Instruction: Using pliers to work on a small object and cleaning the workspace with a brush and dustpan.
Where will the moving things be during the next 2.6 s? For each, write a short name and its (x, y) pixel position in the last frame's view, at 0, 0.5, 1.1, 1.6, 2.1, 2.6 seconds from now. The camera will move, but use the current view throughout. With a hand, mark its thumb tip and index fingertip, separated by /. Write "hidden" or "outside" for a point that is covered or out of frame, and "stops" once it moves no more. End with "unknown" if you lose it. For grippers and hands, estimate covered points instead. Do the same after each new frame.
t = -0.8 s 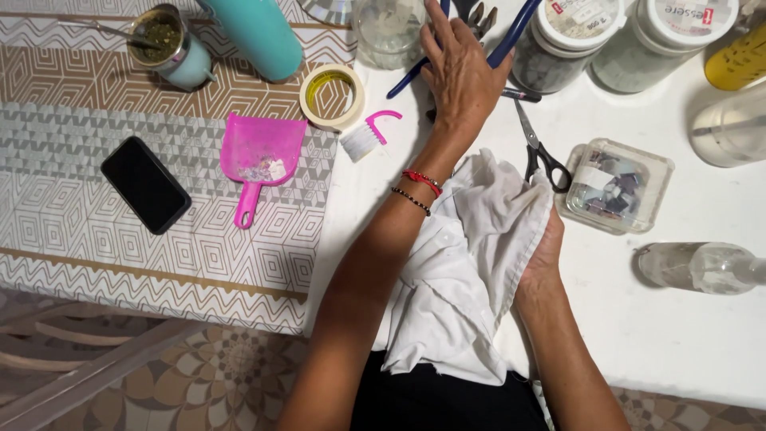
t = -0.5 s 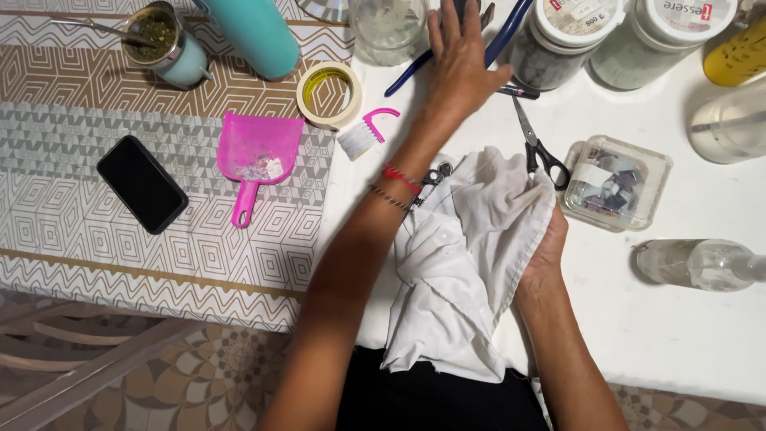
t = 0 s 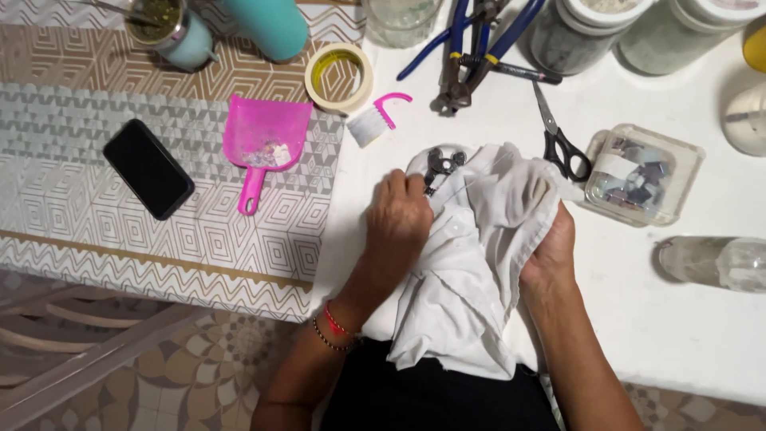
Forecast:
wheeled tile nippers with dark blue handles: (436, 175) (437, 170) (479, 183) (495, 202) (516, 194) (494, 165)
white cloth: (476, 257) (480, 250) (480, 252) (477, 273) (476, 272) (487, 265)
left hand: (418, 199)/(417, 191) (420, 197)/(413, 149) (473, 212)/(474, 172) (491, 250)/(500, 190) (485, 230)/(503, 240) (491, 222)/(485, 198)
right hand: (563, 192)/(547, 190) (574, 204)/(556, 201) (542, 182)/(517, 186) (550, 181)/(526, 194) (542, 196)/(527, 199) (507, 193)/(509, 190)

